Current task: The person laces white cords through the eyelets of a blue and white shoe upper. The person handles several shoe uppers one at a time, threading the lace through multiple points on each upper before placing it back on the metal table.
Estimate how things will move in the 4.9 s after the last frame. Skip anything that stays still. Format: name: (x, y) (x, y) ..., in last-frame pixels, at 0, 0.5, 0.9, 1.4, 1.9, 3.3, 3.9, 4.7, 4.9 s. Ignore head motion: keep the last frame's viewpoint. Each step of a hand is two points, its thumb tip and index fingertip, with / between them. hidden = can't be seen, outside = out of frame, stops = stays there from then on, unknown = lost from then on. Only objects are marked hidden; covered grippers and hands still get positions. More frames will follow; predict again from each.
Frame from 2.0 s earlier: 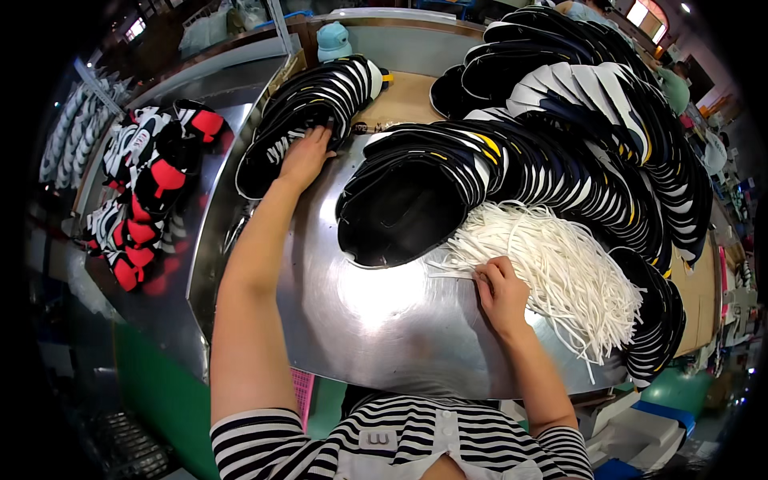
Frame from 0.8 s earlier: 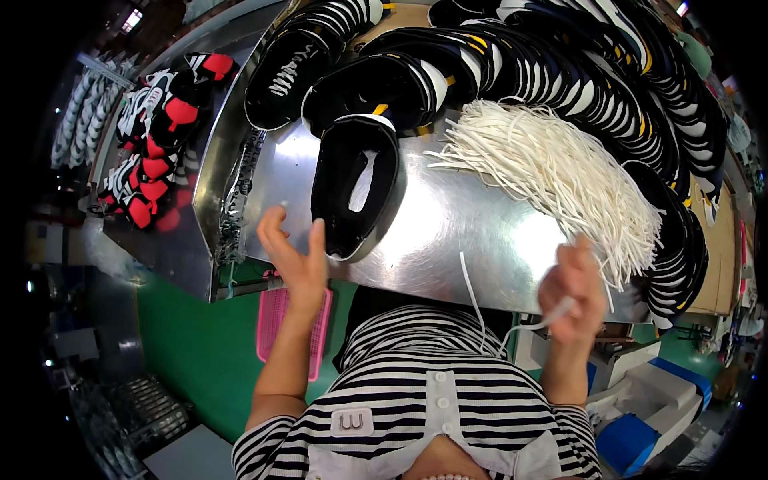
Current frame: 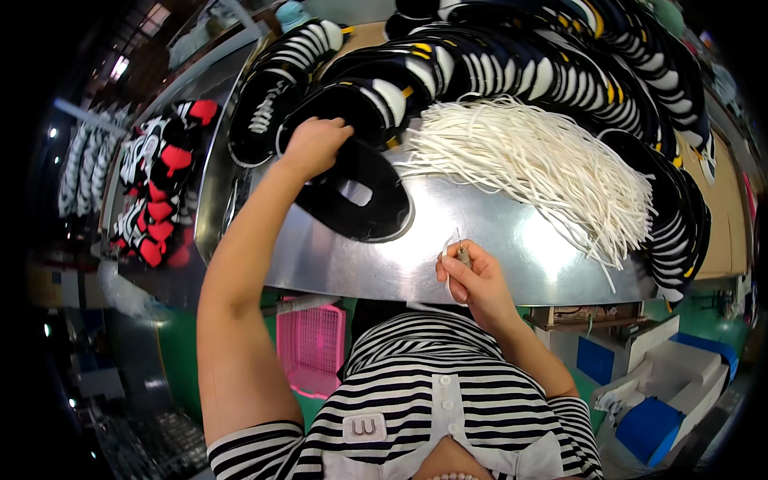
navy and white shoe upper with yellow stripe: (353, 192) (323, 243) (313, 239) (342, 229) (355, 233) (361, 212) (379, 228) (394, 225) (394, 224)
white shoelace: (450, 282) (404, 284) (366, 282) (370, 258) (380, 259) (408, 248) (430, 254) (412, 221) (412, 219)
small lacing hook tool: (463, 253) (414, 253) (375, 253) (395, 235) (408, 252) (429, 249) (454, 236) (441, 254) (439, 252)
left hand: (330, 147)/(347, 135) (347, 315)/(348, 275) (311, 256)/(301, 228) (350, 220)/(375, 235) (372, 235)/(379, 232) (383, 253)/(378, 237) (388, 258)/(386, 244) (416, 227)/(396, 233) (415, 227)/(399, 230)
right hand: (445, 261)/(443, 262) (397, 259)/(395, 261) (358, 258)/(357, 261) (379, 240)/(376, 243) (388, 252)/(398, 242) (403, 255)/(411, 256) (425, 243)/(428, 237) (433, 252)/(438, 252) (430, 249)/(437, 250)

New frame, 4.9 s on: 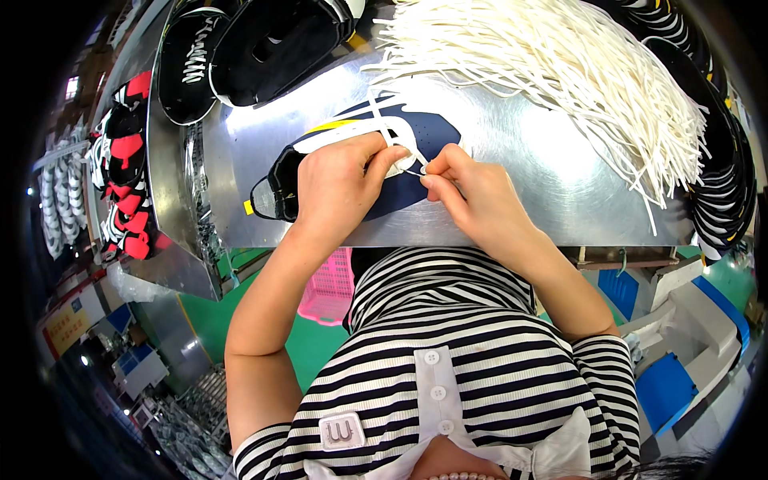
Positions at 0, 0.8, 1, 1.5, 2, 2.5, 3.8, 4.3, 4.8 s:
navy and white shoe upper with yellow stripe: (366, 160) (356, 179) (331, 159) (337, 171) (370, 172) (400, 159) (399, 160) (402, 163) (407, 156)
white shoelace: (396, 142) (438, 214) (424, 201) (431, 219) (363, 155) (413, 178) (448, 187) (451, 196) (442, 172)
small lacing hook tool: (439, 182) (543, 118) (511, 120) (507, 135) (529, 141) (562, 144) (486, 170) hidden hidden
left hand: (402, 152)/(381, 159) (388, 218)/(408, 196) (384, 174)/(387, 154) (387, 146)/(385, 138) (249, 148)/(244, 138) (360, 160)/(355, 152) (426, 157)/(419, 144) (423, 163)/(426, 166) (432, 152)/(421, 133)
right hand: (427, 180)/(436, 179) (525, 131)/(538, 114) (464, 133)/(490, 102) (468, 138)/(491, 113) (492, 140)/(508, 117) (538, 134)/(553, 119) (463, 169)/(469, 156) (461, 157)/(467, 141) (441, 126)/(447, 111)

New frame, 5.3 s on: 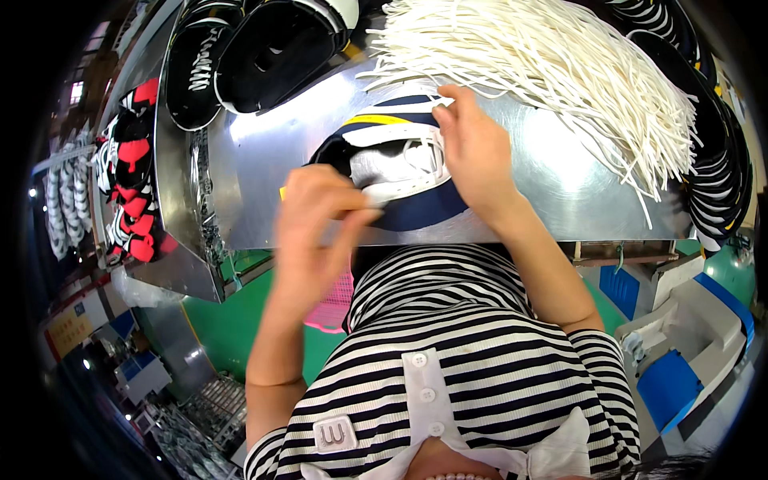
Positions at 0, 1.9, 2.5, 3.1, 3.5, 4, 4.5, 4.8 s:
navy and white shoe upper with yellow stripe: (390, 162) (393, 173) (374, 184) (375, 190) (372, 174) (374, 170) (371, 141) (381, 136)
white shoelace: (420, 158) (411, 191) (414, 188) (411, 194) (391, 185) (412, 170) (413, 172) (430, 149)
small lacing hook tool: hidden (423, 187) (430, 154) (446, 184) (455, 176) (465, 167) (464, 274) (472, 172)
left hand: (374, 216)/(366, 205) (403, 218)/(403, 213) (406, 196)/(372, 145) (390, 184)/(371, 156) (391, 190)/(378, 144) (363, 167)/(365, 139) (399, 164)/(381, 153) (421, 185)/(407, 170)
right hand: (435, 112)/(444, 94) (412, 198)/(408, 184) (401, 165)/(402, 150) (426, 186)/(432, 171) (391, 172)/(392, 148) (451, 173)/(460, 160) (453, 288)/(441, 266) (438, 177)/(441, 171)

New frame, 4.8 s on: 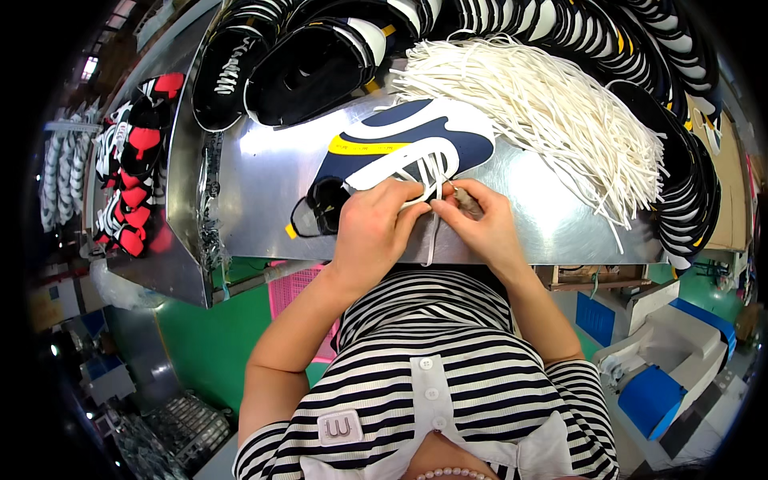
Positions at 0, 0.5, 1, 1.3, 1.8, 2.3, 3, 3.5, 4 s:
navy and white shoe upper with yellow stripe: (396, 162) (387, 182) (381, 180) (390, 181) (391, 191) (377, 196) (374, 202) (372, 206) (367, 200)
white shoelace: (432, 180) (423, 179) (423, 177) (422, 177) (415, 191) (410, 223) (402, 204) stops
small lacing hook tool: (466, 202) (460, 183) (454, 173) (453, 217) hidden hidden (434, 177) (421, 158) (420, 164)
left hand: (424, 208)/(414, 194) (406, 200)/(403, 188) (418, 207)/(403, 192) (417, 205)/(403, 193) (410, 228)/(403, 218) (396, 227)/(400, 219) (381, 213)/(359, 174) (377, 178)/(372, 168) (392, 195)/(372, 169)
right hand: (437, 204)/(439, 199) (433, 190)/(437, 182) (442, 169)/(448, 158) (444, 218)/(450, 211) (428, 219)/(441, 212) (419, 217)/(414, 202) (407, 190)/(406, 181) (399, 188)/(396, 176) (400, 174)/(400, 162)

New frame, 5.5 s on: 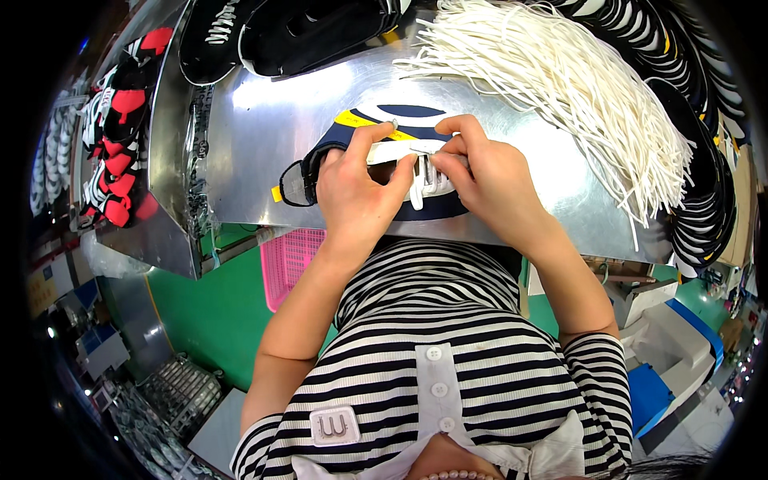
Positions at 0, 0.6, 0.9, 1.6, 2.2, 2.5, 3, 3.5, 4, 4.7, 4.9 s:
navy and white shoe upper with yellow stripe: (386, 162) (393, 165) (390, 163) (393, 162) (406, 151) (410, 146) (403, 147) (410, 139) (418, 178) (231, 130) (201, 76)
white shoelace: (426, 178) (426, 175) (424, 168) (421, 167) (431, 152) (434, 150) (431, 146) (429, 149) (445, 186) (232, 95) (198, 86)
small lacing hook tool: (454, 160) (467, 151) (473, 140) (439, 166) (475, 214) (456, 187) (463, 177) (483, 151) (501, 127) (456, 108) (482, 96)
left hand: (408, 162)/(390, 133) (403, 165)/(377, 118) (407, 166)/(384, 113) (411, 158)/(392, 113) (396, 176)/(372, 126) (401, 195)/(397, 170) (418, 180)/(400, 161) (426, 195)/(421, 169) (412, 226)/(405, 201) (228, 114)/(224, 97) (250, 16)/(224, 27)
right hand: (438, 161)/(445, 133) (448, 151)/(450, 139) (455, 138)/(453, 126) (432, 162)/(423, 151) (446, 213)/(439, 193) (427, 188)/(433, 185) (441, 176)/(448, 168) (427, 176)/(440, 176) (478, 133)/(484, 120) (434, 111)/(439, 96) (460, 99)/(463, 89)

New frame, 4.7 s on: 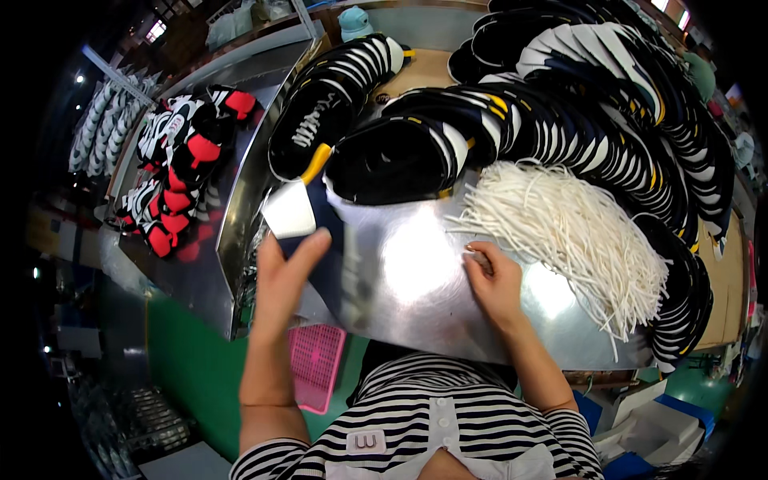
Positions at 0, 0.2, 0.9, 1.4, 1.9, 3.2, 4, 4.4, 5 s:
navy and white shoe upper with yellow stripe: (310, 240) (276, 168) (317, 111) (324, 111) stops
navy and white shoe upper with yellow stripe: (394, 161) (394, 161) (394, 161) (395, 159) (417, 226) (430, 280) (424, 308) (429, 277) (434, 249)
white shoelace: (303, 200) (271, 176) (318, 113) (323, 110) stops
white shoelace: hidden hidden hidden (499, 191) (482, 343) (447, 321) (471, 324) (450, 323) (459, 281)
small lacing hook tool: (481, 259) (501, 249) (512, 219) (535, 200) (528, 314) (485, 294) (509, 285) (521, 281) (490, 291)
left hand: (321, 234)/(315, 215) (331, 133)/(305, 130) (374, 91)/(364, 79) (449, 188)/(430, 154) (412, 246)/(417, 213) (458, 284)/(463, 281) (457, 307)/(464, 290) (446, 287)/(446, 279) (442, 292)/(446, 276)
right hand: (465, 260)/(470, 249) (485, 250)/(488, 242) (507, 219)/(508, 205) (517, 203)/(521, 198) (517, 317)/(513, 307) (466, 295)/(481, 283) (468, 297)/(476, 293) (488, 301)/(496, 274) (474, 286)/(465, 283)

